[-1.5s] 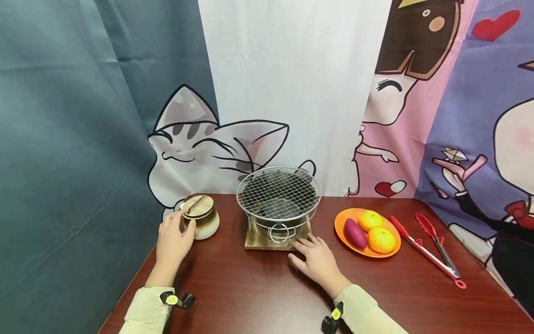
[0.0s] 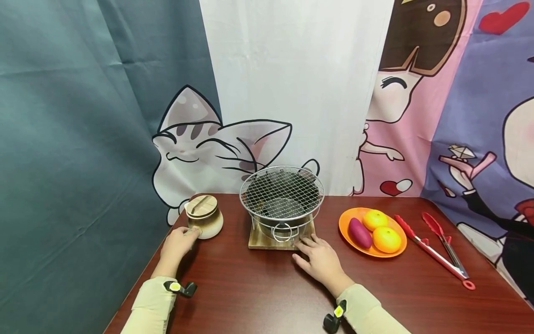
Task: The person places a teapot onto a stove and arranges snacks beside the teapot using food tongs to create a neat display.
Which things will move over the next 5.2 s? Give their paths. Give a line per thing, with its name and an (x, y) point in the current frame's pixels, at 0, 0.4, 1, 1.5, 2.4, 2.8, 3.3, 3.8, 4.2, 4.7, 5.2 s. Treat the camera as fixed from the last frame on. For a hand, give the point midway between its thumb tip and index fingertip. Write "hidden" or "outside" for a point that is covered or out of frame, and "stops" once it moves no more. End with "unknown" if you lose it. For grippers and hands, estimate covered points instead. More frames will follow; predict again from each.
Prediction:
ceramic teapot with wooden lid: (204, 218) (205, 218) (205, 217) (206, 217) (206, 197) (208, 189) (207, 179) (209, 171) (213, 166) (223, 162) (233, 159)
left hand: (193, 231) (194, 234) (193, 232) (193, 231) (191, 209) (193, 201) (190, 191) (192, 183) (197, 179) (209, 174) (219, 170)

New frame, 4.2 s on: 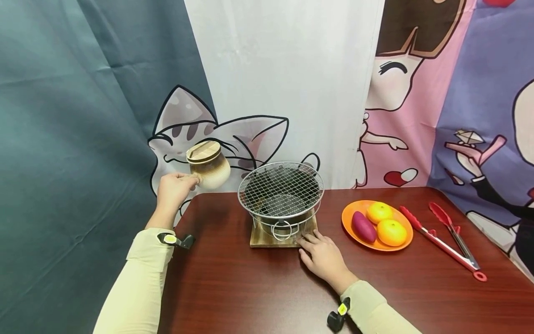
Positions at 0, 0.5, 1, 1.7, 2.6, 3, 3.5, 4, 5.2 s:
ceramic teapot with wooden lid: (209, 166) (219, 161) (229, 158) (244, 153) (260, 149) (263, 152) (265, 155) stops
left hand: (194, 180) (205, 175) (215, 170) (229, 164) (245, 161) (249, 164) (250, 167) stops

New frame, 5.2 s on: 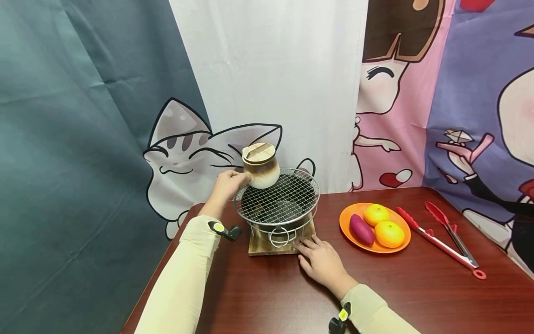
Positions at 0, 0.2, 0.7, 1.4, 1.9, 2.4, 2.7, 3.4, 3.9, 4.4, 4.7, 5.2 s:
left hand: (246, 178) (240, 178) (221, 184) (225, 210) (244, 227) (259, 239) (271, 245) (276, 253) stops

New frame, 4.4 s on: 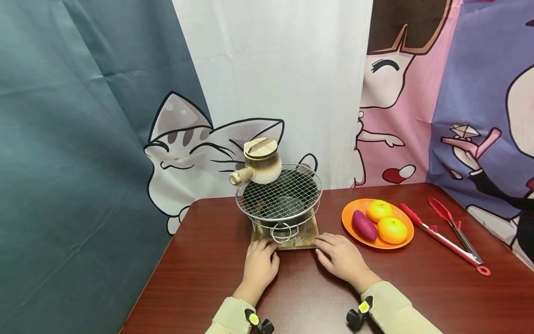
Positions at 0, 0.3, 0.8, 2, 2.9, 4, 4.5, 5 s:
red and steel food tongs: (446, 234) (446, 234) (446, 234) (446, 234) (446, 234) (448, 235) (456, 231) (476, 229)
right hand: (315, 249) (328, 246) (350, 240) (427, 226) (458, 234) (456, 236) (465, 234) (489, 232)

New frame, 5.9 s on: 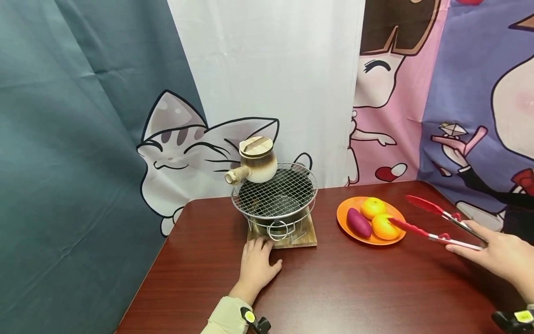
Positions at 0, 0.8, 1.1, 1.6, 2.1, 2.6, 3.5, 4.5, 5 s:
red and steel food tongs: (451, 230) (436, 241) (435, 239) (438, 234) (438, 224) (435, 212) (416, 184) (377, 167) (358, 161)
orange: (385, 226) (385, 226) (385, 226) (388, 220) (387, 211) (384, 198) (367, 174) (335, 159) (319, 156)
right hand: (462, 236) (448, 247) (449, 246) (452, 241) (452, 231) (447, 218) (429, 188) (389, 168) (367, 163)

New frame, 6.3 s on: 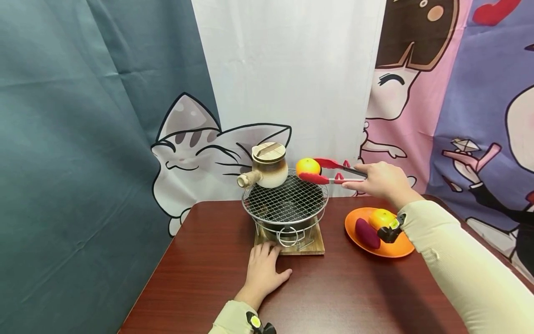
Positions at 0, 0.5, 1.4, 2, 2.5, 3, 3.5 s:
red and steel food tongs: (343, 173) (338, 176) (338, 178) (345, 173) (371, 169) (397, 179) (408, 195)
right hand: (348, 174) (343, 177) (344, 179) (352, 174) (378, 170) (405, 183) (418, 200)

